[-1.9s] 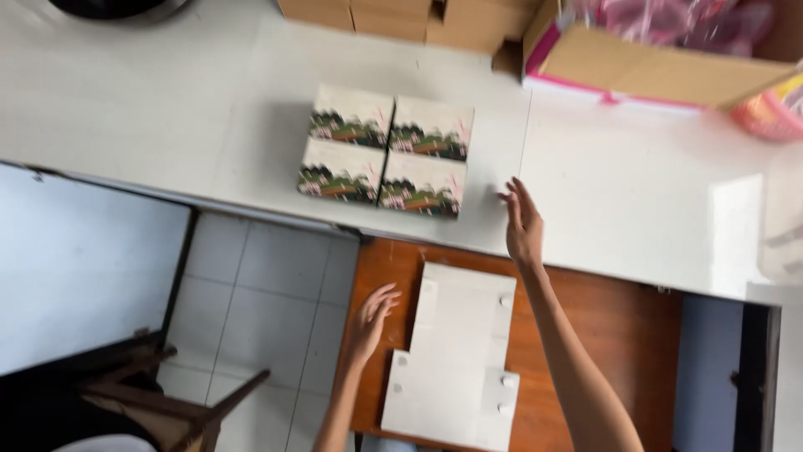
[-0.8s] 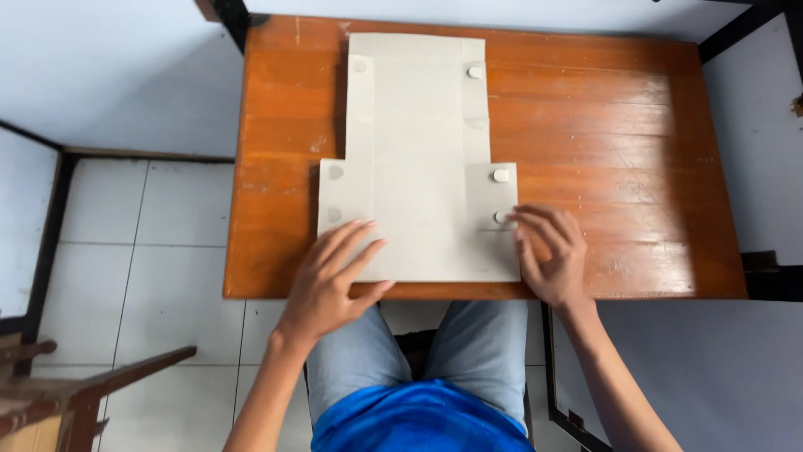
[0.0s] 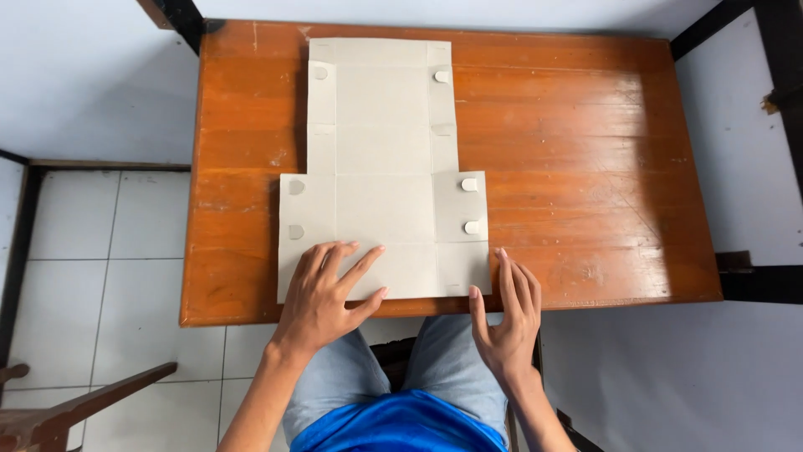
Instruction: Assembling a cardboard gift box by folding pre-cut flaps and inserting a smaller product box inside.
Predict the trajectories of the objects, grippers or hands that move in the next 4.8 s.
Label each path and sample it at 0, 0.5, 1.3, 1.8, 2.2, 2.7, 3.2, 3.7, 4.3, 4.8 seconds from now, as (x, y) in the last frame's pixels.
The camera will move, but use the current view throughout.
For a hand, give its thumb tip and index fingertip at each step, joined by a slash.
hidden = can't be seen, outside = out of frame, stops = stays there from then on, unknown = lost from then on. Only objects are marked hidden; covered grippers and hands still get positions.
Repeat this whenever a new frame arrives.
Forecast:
left hand: (384, 286)/(381, 248) (382, 283)/(381, 245) (398, 281)/(400, 244) (398, 284)/(400, 247) (398, 284)/(397, 249) (290, 303)/(266, 272) (300, 318)/(271, 282) (302, 309)/(267, 276) (356, 323)/(348, 281) (364, 333)/(359, 299)
right hand: (475, 288)/(501, 253) (462, 289)/(495, 253) (407, 299)/(428, 245) (412, 338)/(427, 285) (407, 316)/(423, 264) (386, 313)/(388, 264) (326, 331)/(338, 272) (322, 337)/(330, 276) (359, 334)/(350, 298) (328, 315)/(323, 266)

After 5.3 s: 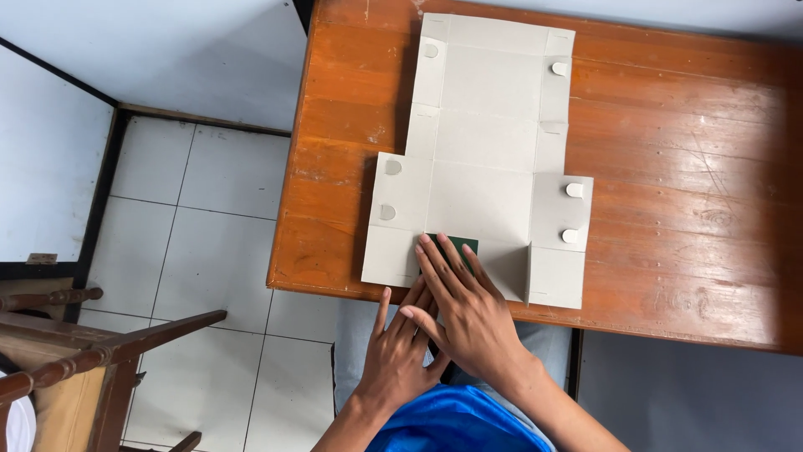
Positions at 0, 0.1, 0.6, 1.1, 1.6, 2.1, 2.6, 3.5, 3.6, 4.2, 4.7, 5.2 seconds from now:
left hand: (458, 339)/(440, 291) (448, 335)/(440, 291) (368, 253)/(365, 223) (396, 232)/(371, 194) (397, 230)/(382, 194) (373, 228)/(381, 191) (372, 218)/(379, 188) (375, 217)/(370, 184) (380, 211)/(377, 179) (440, 218)/(448, 197) (430, 208)/(442, 180) (433, 217)/(449, 183)
right hand: (402, 311)/(417, 245) (404, 321)/(420, 256) (409, 320)/(420, 259) (407, 318)/(419, 259) (406, 318)/(418, 257) (405, 259)/(407, 234) (428, 244)/(434, 213) (441, 238)/(436, 214) (438, 234)/(435, 210) (448, 252)/(471, 250) (416, 265)/(434, 221) (415, 284)/(438, 228)

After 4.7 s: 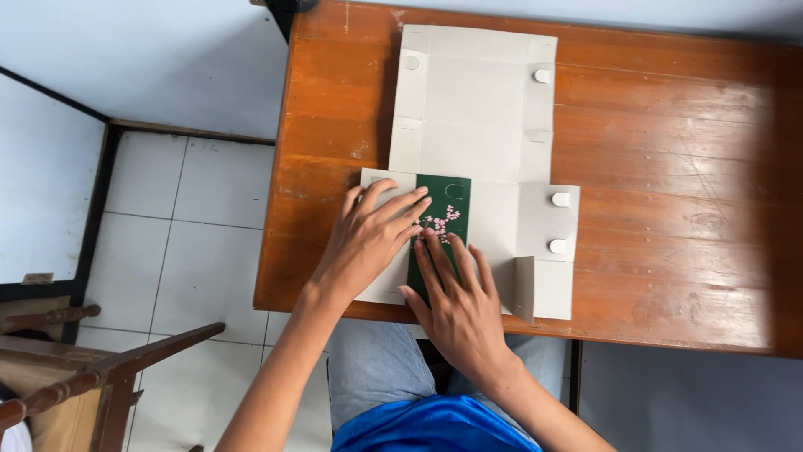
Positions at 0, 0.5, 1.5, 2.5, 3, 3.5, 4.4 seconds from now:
left hand: (416, 227)/(427, 199) (418, 237)/(433, 203) (491, 235)/(514, 212) (477, 226)/(504, 199) (482, 233)/(504, 199) (485, 229)/(500, 197) (492, 239)/(506, 206)
right hand: (402, 286)/(419, 242) (401, 307)/(422, 250) (570, 249)/(592, 213) (531, 228)/(516, 196) (557, 276)/(525, 251) (551, 271)/(522, 251) (561, 296)/(535, 260)

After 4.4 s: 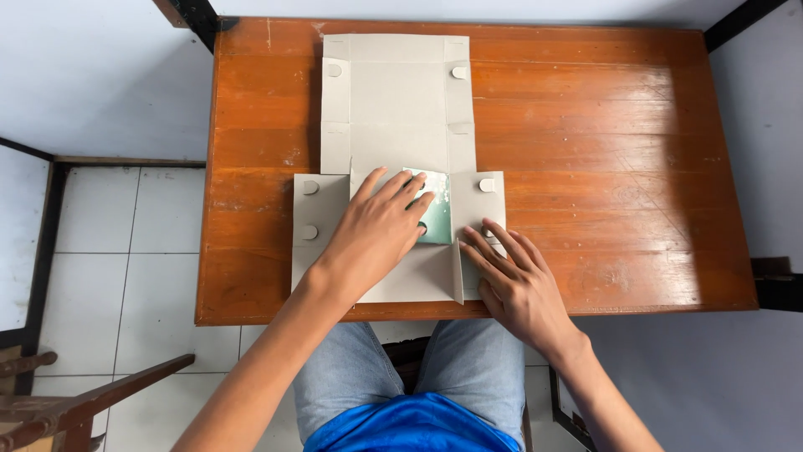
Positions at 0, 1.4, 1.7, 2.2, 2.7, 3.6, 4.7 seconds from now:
left hand: (419, 229)/(429, 197) (489, 316)/(461, 255) (478, 297)/(465, 266) (464, 271)/(453, 254) (463, 212)/(451, 221) (470, 209)/(454, 224) (462, 215)/(454, 220)
right hand: (490, 276)/(460, 245) (502, 227)/(484, 215) (505, 224)/(487, 215) (501, 227)/(491, 211) (487, 223)/(498, 194) (476, 226)/(472, 236) (467, 222)/(464, 231)

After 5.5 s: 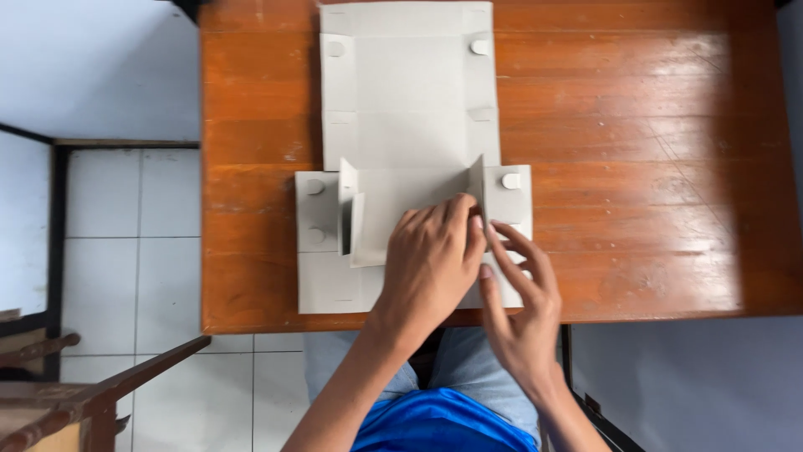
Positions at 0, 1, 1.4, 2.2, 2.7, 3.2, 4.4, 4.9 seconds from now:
foldable cardboard gift box blank: (412, 163) (386, 168) (368, 167) (355, 170) (363, 167) (390, 168) (410, 158) (411, 157)
left hand: (473, 220)/(472, 219) (315, 239)/(324, 243) (297, 233)/(316, 246) (310, 232)/(311, 258) (309, 249)/(320, 244) (353, 239)/(332, 250) (343, 230)/(333, 256) (345, 222)/(338, 249)
right hand: (486, 266)/(487, 228) (349, 262)/(350, 240) (345, 263)/(348, 241) (344, 261)/(351, 243) (348, 259)/(352, 225) (361, 237)/(367, 235) (420, 203)/(399, 192) (497, 137)/(499, 140)

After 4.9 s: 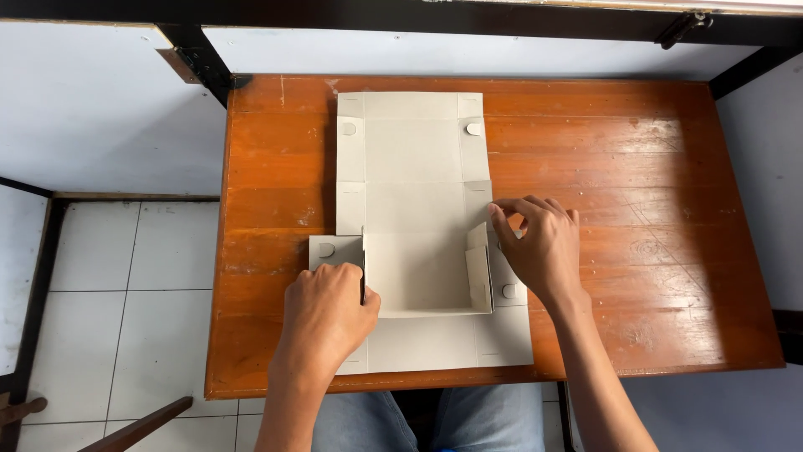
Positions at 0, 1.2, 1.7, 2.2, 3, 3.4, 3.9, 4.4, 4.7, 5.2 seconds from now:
left hand: (356, 288)/(350, 314) (396, 213)/(400, 192) (454, 261)/(449, 252) (438, 266)/(441, 256) (430, 235)/(435, 221) (322, 210)/(324, 194) (342, 226)/(349, 202) (363, 211)/(358, 238) (366, 204)/(359, 239) (344, 178)/(335, 169)
right hand: (492, 209)/(494, 211) (494, 211)/(457, 191) (502, 218)/(471, 197) (495, 216)/(459, 212) (498, 227)/(499, 240) (492, 186)/(463, 178) (408, 219)/(380, 220) (424, 220)/(400, 218) (422, 212)/(399, 206) (494, 184)/(491, 169)

